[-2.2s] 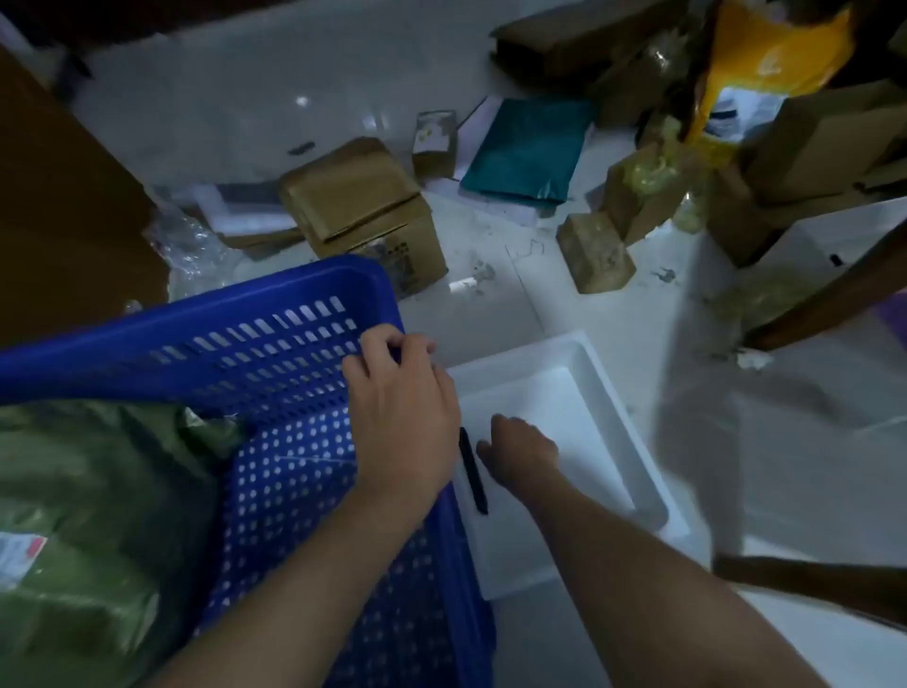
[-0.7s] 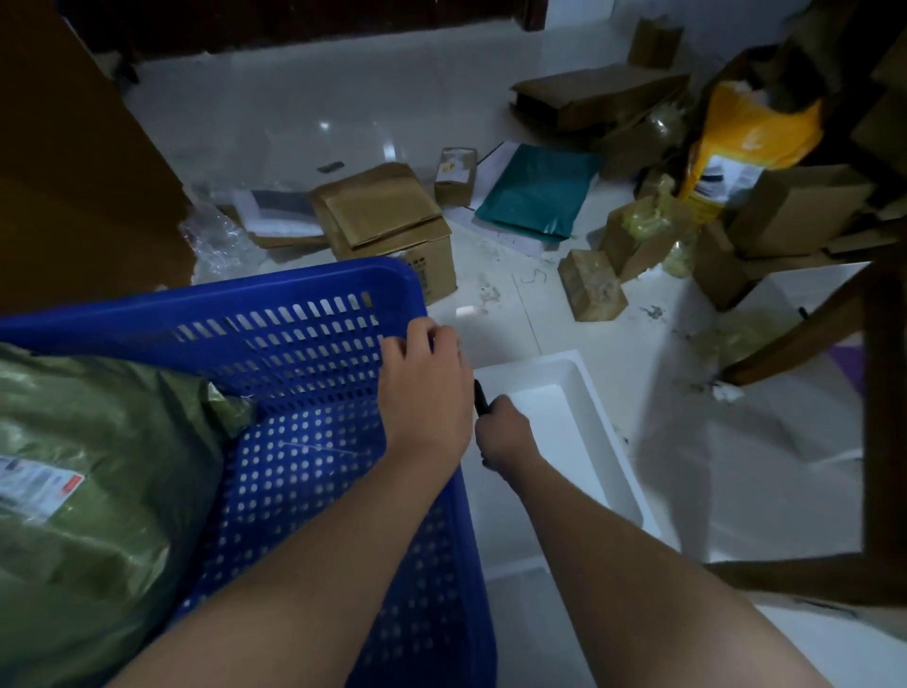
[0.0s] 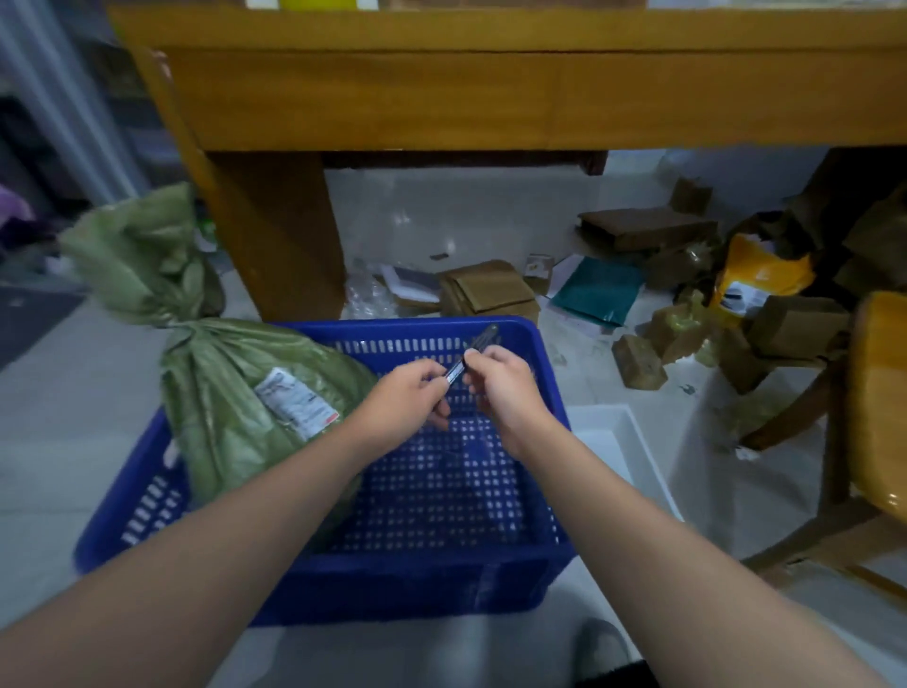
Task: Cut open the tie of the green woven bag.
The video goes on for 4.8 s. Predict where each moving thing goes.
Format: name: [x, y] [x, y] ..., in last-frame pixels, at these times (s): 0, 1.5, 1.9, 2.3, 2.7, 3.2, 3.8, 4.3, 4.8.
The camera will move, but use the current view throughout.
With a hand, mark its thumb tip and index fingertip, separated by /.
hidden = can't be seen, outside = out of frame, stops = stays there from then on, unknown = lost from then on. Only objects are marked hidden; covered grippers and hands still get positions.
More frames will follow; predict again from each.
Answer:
black utility knife: [469, 357] [337, 350] [408, 393] [401, 387] [394, 391] [396, 390] [397, 390] [400, 377] [391, 376]
green woven bag: [234, 380] [248, 384] [336, 408] [349, 381] [339, 374] [344, 373] [352, 383] stops
white zip tie: [180, 325] [237, 318] [341, 364] [348, 341] [333, 334] [341, 332] [352, 340] stops
left hand: [443, 377]/[453, 393] [280, 322]/[280, 339] [381, 388]/[397, 405] [376, 376]/[392, 382] [367, 366]/[382, 366] [369, 369]/[386, 371] [377, 382]/[391, 383] [378, 379]/[394, 386] [377, 378]/[391, 392]
right hand: [465, 355]/[471, 369] [357, 359]/[361, 376] [417, 399]/[405, 413] [409, 399]/[408, 411] [406, 404]/[398, 412] [409, 401]/[394, 403] [408, 401]/[393, 405] [408, 387]/[420, 411] [404, 387]/[420, 401]

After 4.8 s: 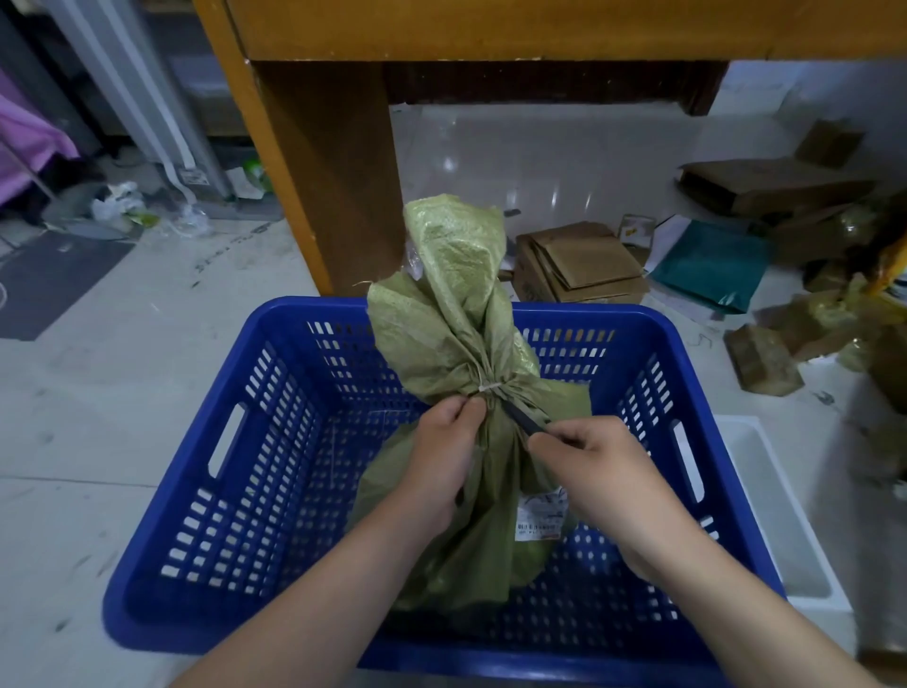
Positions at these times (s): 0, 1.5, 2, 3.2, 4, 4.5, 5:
black utility knife: [531, 427] [524, 445] [523, 422] [547, 429] [518, 444] [525, 449] [528, 450]
green woven bag: [479, 447] [472, 448] [473, 438] [492, 437] [506, 447] [480, 458] [472, 461]
white zip tie: [489, 387] [488, 383] [493, 370] [515, 361] [500, 378] [506, 381] [509, 385]
left hand: [481, 400]/[496, 417] [474, 402]/[487, 427] [484, 389]/[502, 399] [492, 357]/[506, 364] [487, 389]/[500, 431] [475, 394]/[504, 410] [476, 398]/[502, 421]
right hand: [535, 431]/[570, 465] [515, 428]/[498, 440] [517, 425]/[497, 433] [537, 400]/[522, 422] [511, 412]/[500, 437] [520, 417]/[505, 438] [524, 419]/[507, 435]

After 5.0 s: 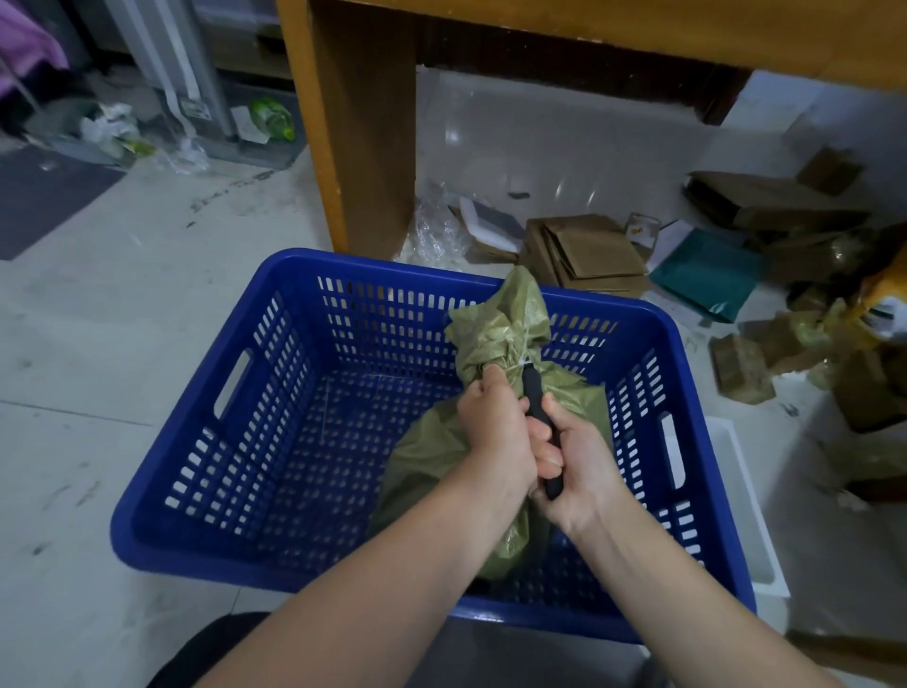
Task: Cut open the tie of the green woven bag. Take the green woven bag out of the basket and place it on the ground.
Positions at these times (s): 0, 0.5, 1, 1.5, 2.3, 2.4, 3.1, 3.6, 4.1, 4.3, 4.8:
black utility knife: [540, 423] [540, 425] [538, 420] [541, 423] [552, 393] [556, 404] [540, 396] [571, 388] [573, 376] [581, 379] [597, 380]
green woven bag: [482, 428] [482, 427] [485, 427] [497, 423] [456, 454] [459, 433] [474, 414] [508, 423] [491, 399] [494, 404] [516, 409]
white zip tie: [526, 360] [521, 360] [517, 355] [515, 351] hidden hidden [499, 351] [465, 362] [340, 330] hidden hidden
left hand: [492, 369]/[515, 394] [488, 367]/[513, 394] [492, 360]/[512, 375] [497, 355]/[521, 380] [495, 430]/[516, 438] [486, 410]/[506, 420] [481, 372]/[516, 384] [527, 375]/[534, 389] [397, 320]/[395, 344] [384, 329]/[347, 351] [517, 358]/[522, 358]
right hand: [538, 393]/[524, 406] [532, 417]/[515, 405] [520, 417]/[508, 405] [541, 405]/[525, 414] [565, 366]/[557, 378] [554, 377]/[544, 391] [533, 387]/[532, 388] [542, 409]/[545, 377] [535, 378]/[531, 371] [540, 384]/[549, 380] [557, 391]/[553, 383]

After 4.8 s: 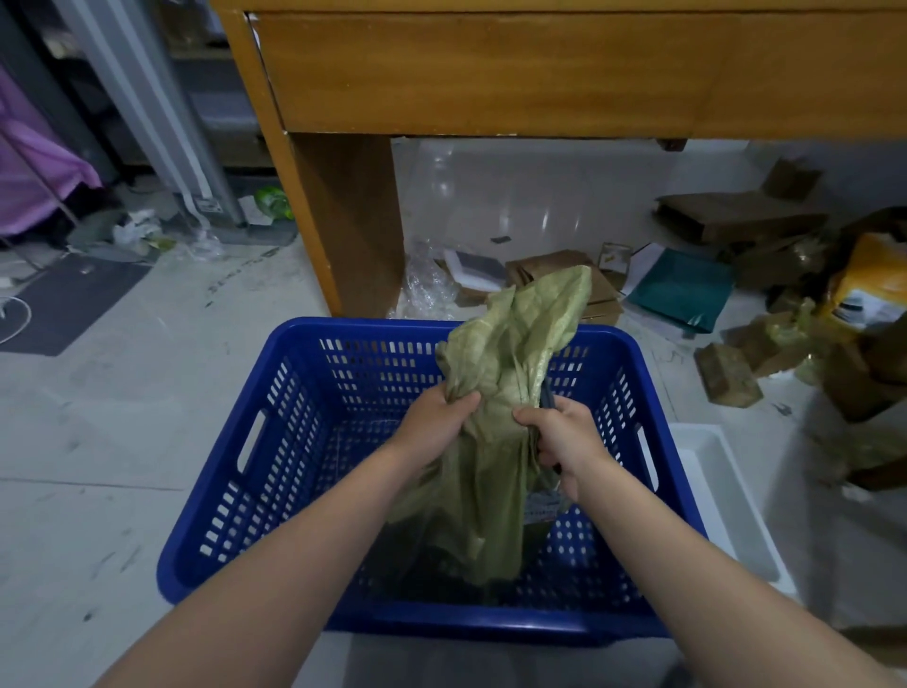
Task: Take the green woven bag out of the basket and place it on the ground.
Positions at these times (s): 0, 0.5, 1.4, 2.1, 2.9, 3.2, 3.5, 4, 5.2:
black utility knife: [547, 400] [572, 371] [629, 306] [641, 386] [691, 236] [653, 198] [644, 187] [654, 174] [735, 27]
green woven bag: [485, 433] [457, 421] [482, 397] [502, 343] [493, 338] [502, 357] [515, 390] [460, 380] [509, 298]
left hand: [481, 390]/[487, 389] [524, 481]/[515, 423] [398, 332]/[436, 330] [394, 297]/[440, 291] [363, 311]/[384, 327] [535, 215]/[443, 134] [526, 185]/[530, 188] [516, 195]/[461, 162] [563, 266]/[445, 135]
right hand: [515, 414]/[511, 407] [465, 389]/[474, 383] [543, 333]/[630, 297] [614, 322]/[618, 352] [644, 263]/[651, 259] [597, 243]/[619, 230] [589, 211]/[601, 209] [609, 228]/[609, 226] outside/[638, 20]

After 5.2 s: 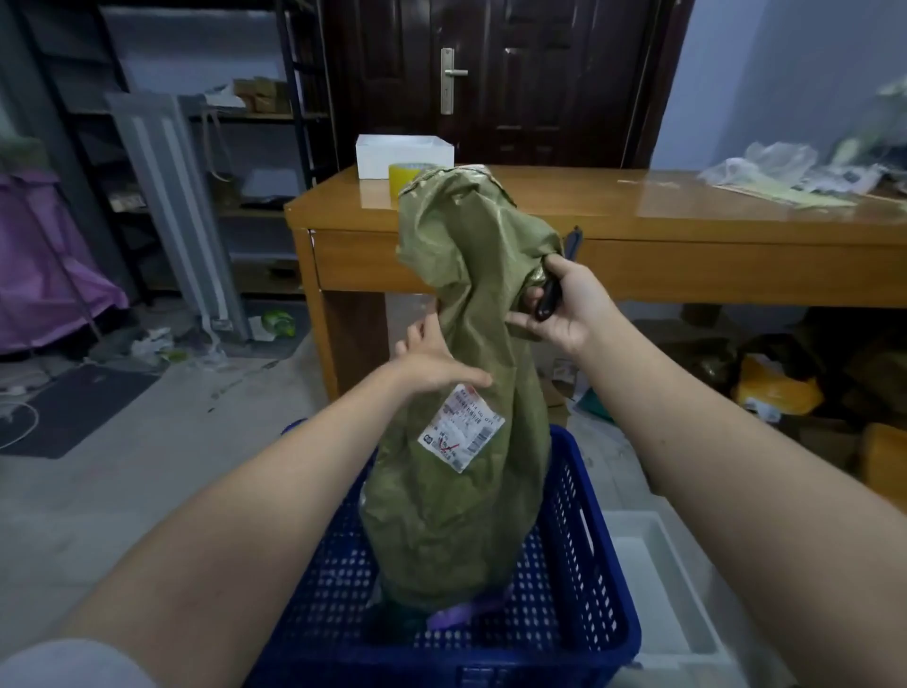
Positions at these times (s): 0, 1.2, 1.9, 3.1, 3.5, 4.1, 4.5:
black utility knife: [558, 275] [559, 335] [594, 368] [558, 393] [553, 406] [520, 371] [532, 378]
green woven bag: [465, 397] [461, 375] [455, 402] [463, 500] [461, 501] [472, 470] [457, 435]
left hand: [493, 379]/[428, 306] [421, 298]/[442, 311] [356, 327]/[320, 341] [357, 481]/[366, 444] [354, 410]/[373, 408] [413, 395]/[382, 368] [422, 401]/[404, 418]
right hand: [544, 261]/[518, 269] [510, 349]/[532, 327] [577, 375]/[572, 374] [532, 441]/[544, 423] [560, 435]/[564, 423] [494, 393]/[507, 402] [502, 370]/[507, 387]

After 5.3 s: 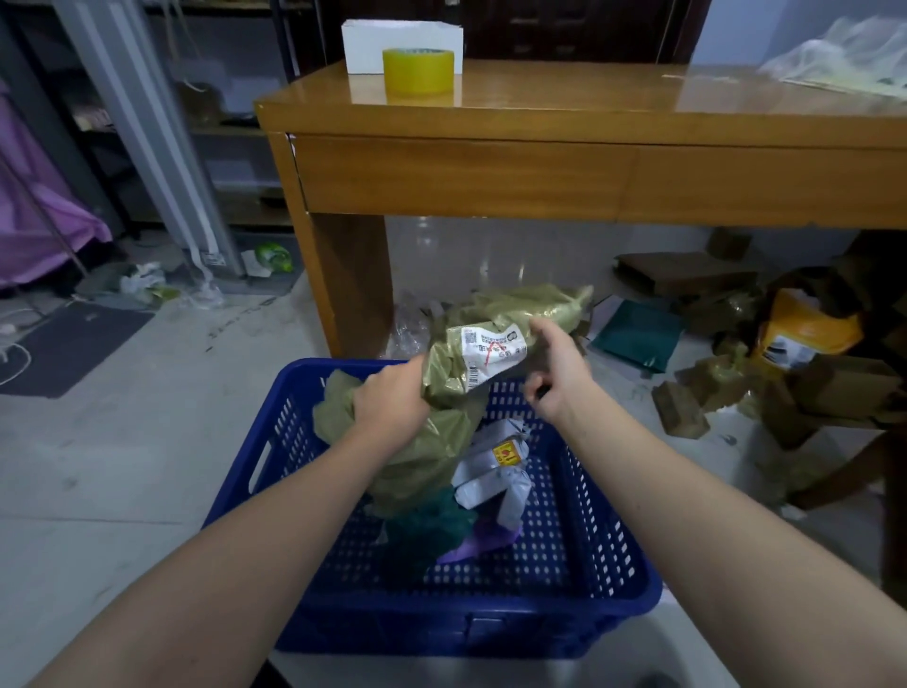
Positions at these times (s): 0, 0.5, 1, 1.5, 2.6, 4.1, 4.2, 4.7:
black utility knife: hidden hidden hidden [470, 402] [547, 349] [521, 364] [530, 361] [536, 345]
green woven bag: [453, 383] [443, 383] [469, 370] [459, 365] [480, 383] [443, 355] [452, 365] [469, 431]
left hand: [412, 389]/[431, 364] [406, 360]/[438, 329] [468, 385]/[470, 378] [442, 366]/[442, 378] [445, 339]/[412, 342] [414, 360]/[416, 303] [416, 338]/[417, 302] [454, 337]/[464, 381]
right hand: [527, 323]/[525, 342] [466, 429]/[492, 372] [471, 380]/[460, 367] [464, 440]/[440, 416] [489, 374]/[513, 377] [482, 397]/[486, 385] [496, 396]/[502, 377] [514, 400]/[510, 371]

